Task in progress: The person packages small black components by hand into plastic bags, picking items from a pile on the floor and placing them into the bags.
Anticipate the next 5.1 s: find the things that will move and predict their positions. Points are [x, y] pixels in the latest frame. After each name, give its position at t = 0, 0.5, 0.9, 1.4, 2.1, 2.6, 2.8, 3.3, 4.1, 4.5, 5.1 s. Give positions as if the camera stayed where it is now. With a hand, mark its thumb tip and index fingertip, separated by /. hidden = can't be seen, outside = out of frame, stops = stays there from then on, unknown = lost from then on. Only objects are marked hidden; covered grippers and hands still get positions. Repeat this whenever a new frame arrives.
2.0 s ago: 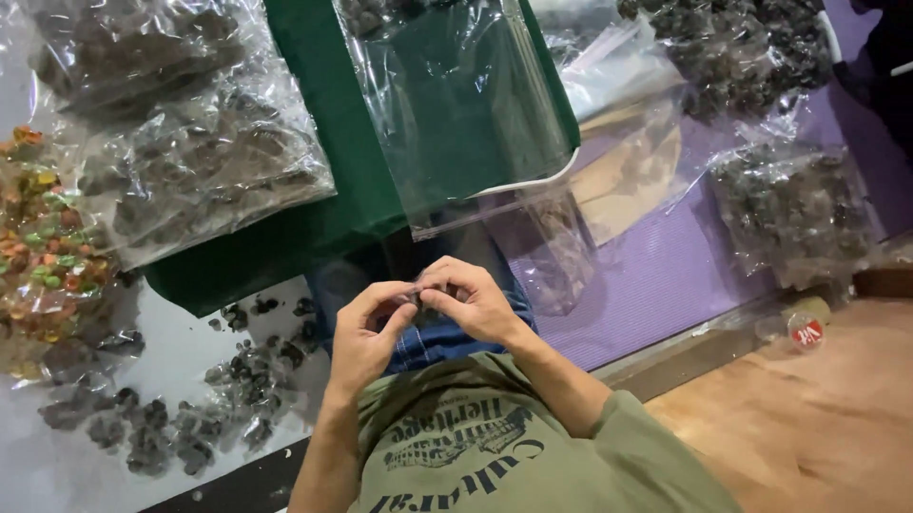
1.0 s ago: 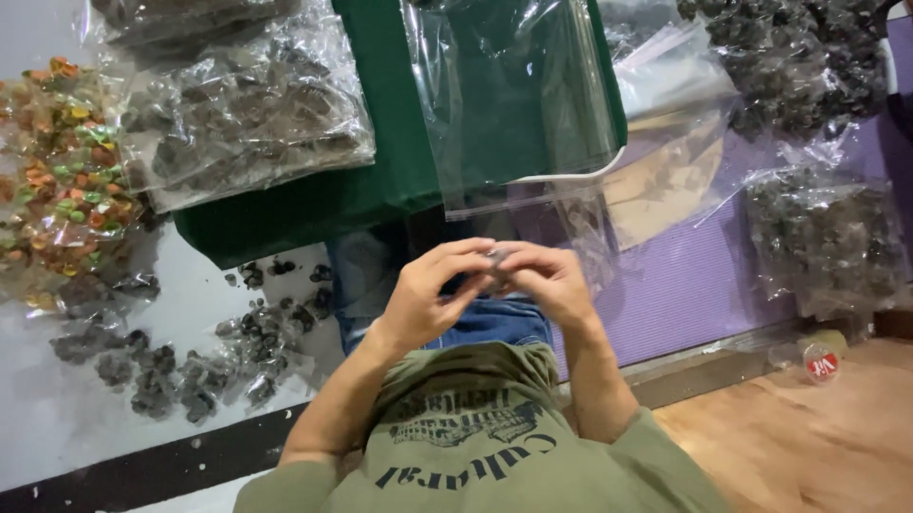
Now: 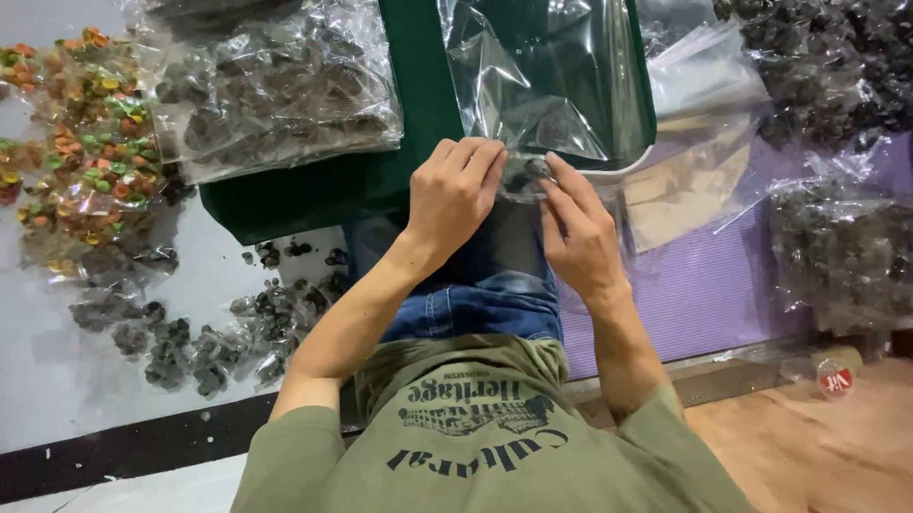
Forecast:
large clear plastic bag: [539, 68] [536, 61] [537, 60] [542, 57] [533, 50] [535, 50] [522, 56] stops
small packet of black components: [528, 175] [522, 82] [499, 27] [479, 14] [466, 8] stops
left hand: [505, 152]/[502, 144] [500, 160]/[508, 143] [506, 156]/[509, 142] [505, 157]/[506, 146] [503, 165]/[503, 153] [499, 165]/[499, 152] [475, 201]/[468, 171] [380, 257]/[373, 244] [240, 305]/[223, 294] [233, 326]/[198, 341] [224, 337]/[199, 354]
right hand: [543, 198]/[537, 178] [510, 145]/[517, 88] [482, 90]/[482, 43] [494, 76]/[468, 46] [483, 60]/[478, 22] [499, 136]/[519, 84] [527, 214]/[531, 164] [485, 249]/[491, 264] [477, 247]/[474, 242] [454, 266]/[444, 252] [459, 271]/[450, 256]

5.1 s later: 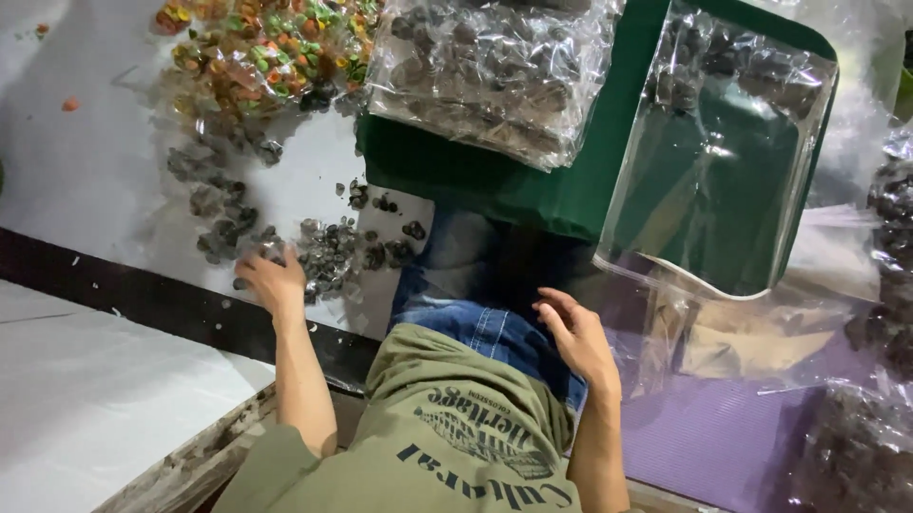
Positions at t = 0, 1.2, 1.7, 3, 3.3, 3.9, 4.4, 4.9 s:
small packet of black components: [270, 252] [280, 246] [275, 241] [478, 276] [532, 287] [579, 290] [666, 297] [662, 302]
left hand: [286, 246]/[256, 249] [286, 237]/[287, 237] [278, 228]/[284, 230] [471, 274]/[472, 278] [522, 292]/[521, 289] [532, 300]/[530, 299] [658, 273]/[671, 268] [647, 310]/[689, 266]
right hand: [546, 306]/[541, 288] [551, 309]/[546, 289] [550, 309]/[545, 290] [364, 486]/[292, 411] [300, 356]/[313, 324] [467, 368]/[475, 297] [660, 318]/[691, 314] [670, 300]/[687, 285]

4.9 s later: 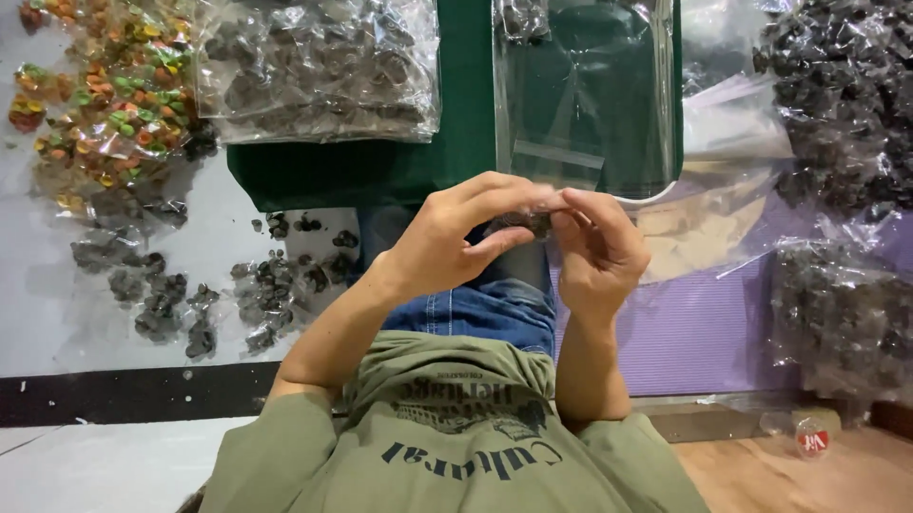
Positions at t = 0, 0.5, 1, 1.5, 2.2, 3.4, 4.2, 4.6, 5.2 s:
large clear plastic bag: [585, 83] [585, 83] [585, 83] [585, 83] [585, 83] [591, 72] [593, 62] [595, 62] [592, 46]
small packet of black components: [525, 221] [524, 229] [530, 256] [544, 265] [584, 247] [600, 107] [575, 22] [565, 6] [565, 6]
left hand: [532, 233]/[544, 177] [520, 246]/[533, 214] [533, 262]/[522, 242] [544, 281]/[533, 256] [555, 207]/[562, 183] [573, 145]/[570, 131] [573, 149]/[576, 133] [573, 149]/[573, 134] [517, 190]/[515, 159]
right hand: [558, 215]/[565, 196] [517, 254]/[535, 220] [541, 264]/[540, 251] [563, 263]/[563, 256] [594, 262]/[602, 259] [575, 139]/[585, 110] [566, 47]/[578, 7] [569, 48]/[600, 8] [567, 236]/[569, 184]

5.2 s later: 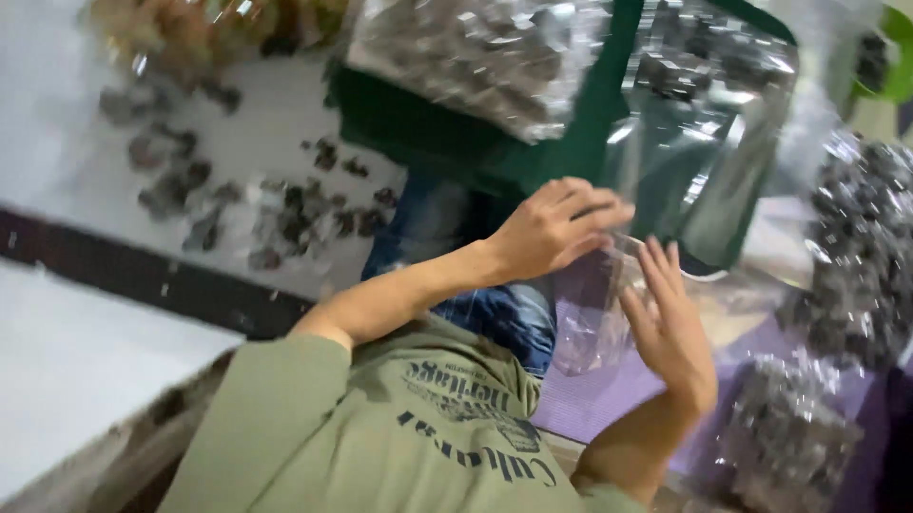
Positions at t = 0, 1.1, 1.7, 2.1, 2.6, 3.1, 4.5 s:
large clear plastic bag: [699, 135] [674, 144] stops
small packet of black components: [185, 174] [127, 170] [138, 146] [240, 196] [500, 283] [518, 288] [614, 306]
left hand: [610, 236]/[627, 210] [114, 178]/[84, 164] [138, 163]/[137, 164] [255, 187]/[255, 187] [520, 273]/[528, 265] [536, 288]/[542, 284] [637, 286]/[657, 266]
right hand: [626, 294]/[645, 249] [481, 259]/[477, 244] [486, 261]/[483, 246] [489, 275]/[484, 252] [516, 284]/[514, 275] [545, 292]/[541, 275] [630, 317]/[646, 298]

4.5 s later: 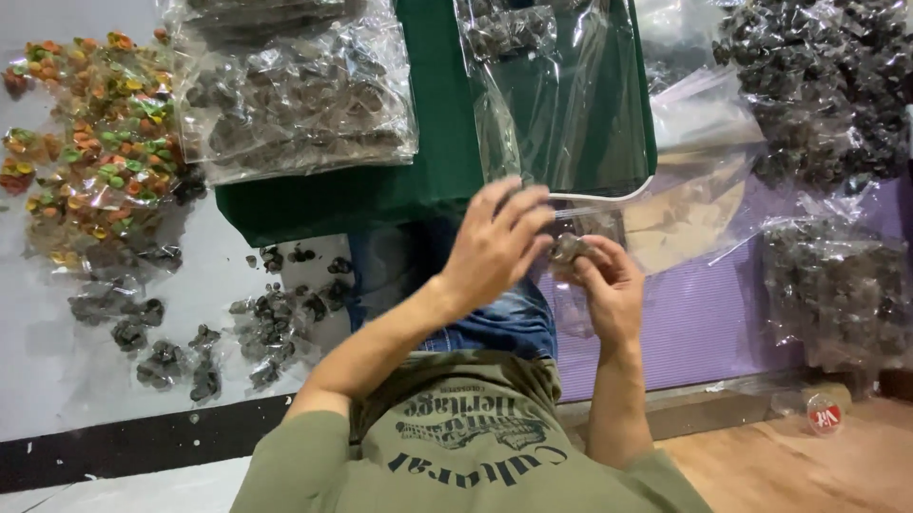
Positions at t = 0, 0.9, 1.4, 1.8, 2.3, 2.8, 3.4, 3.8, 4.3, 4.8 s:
large clear plastic bag: [553, 88] [542, 77] [552, 67] [549, 58] [550, 55] [549, 65] [546, 79] stops
small packet of black components: [568, 255] [566, 205] [578, 129] [578, 17] [576, 18] [559, 29] stops
left hand: [549, 236]/[553, 210] [571, 148]/[555, 147] [575, 138]/[557, 137] [574, 136]/[550, 142] [573, 135]/[549, 145] [548, 141]/[533, 142] [292, 324]/[303, 314] [116, 340]/[102, 336] [140, 269]/[132, 286] [123, 269]/[128, 279]
right hand: [576, 260]/[582, 236] [585, 209]/[586, 216] [566, 149]/[567, 129] [547, 54]/[561, 32] [554, 56]/[567, 45] [541, 180]/[558, 136] [494, 306]/[474, 287] [474, 297]/[458, 282] [488, 285]/[475, 273] [495, 287]/[485, 273]

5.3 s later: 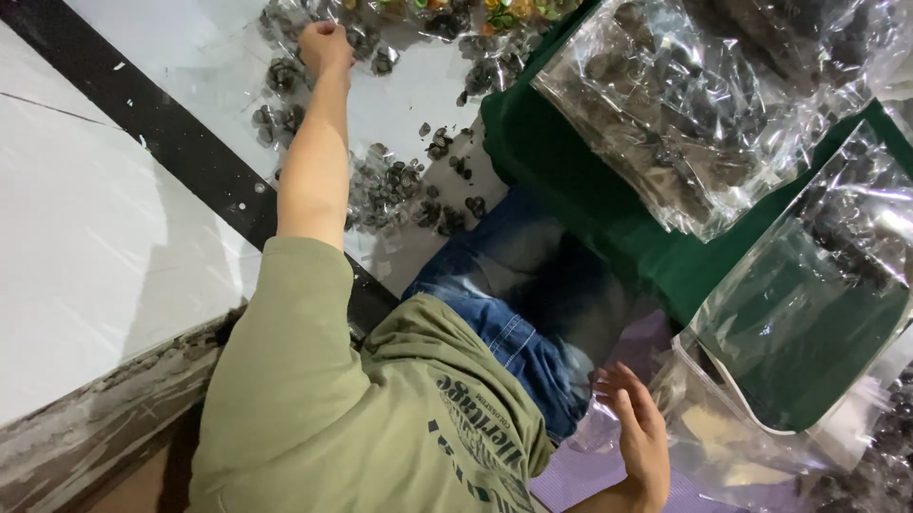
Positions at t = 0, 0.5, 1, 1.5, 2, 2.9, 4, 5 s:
large clear plastic bag: [813, 285] [813, 285] [813, 285] [813, 285] [813, 285] [813, 285] [829, 311] [797, 284]
small packet of black components: [340, 23] outside [607, 309] [616, 386] [645, 400] [675, 448] [822, 473] outside
left hand: [336, 28]/[334, 27] outside [598, 281]/[608, 286] [615, 363]/[634, 373] [633, 398]/[638, 390] [742, 453]/[768, 457] [835, 402]/[835, 398] [831, 404]/[877, 419]
right hand: [619, 393]/[613, 367] [632, 412]/[634, 380] [631, 390]/[658, 337] [627, 387]/[631, 372] [654, 419]/[642, 403] [673, 465]/[680, 466] [774, 484]/[798, 476] [857, 298]/[900, 308]

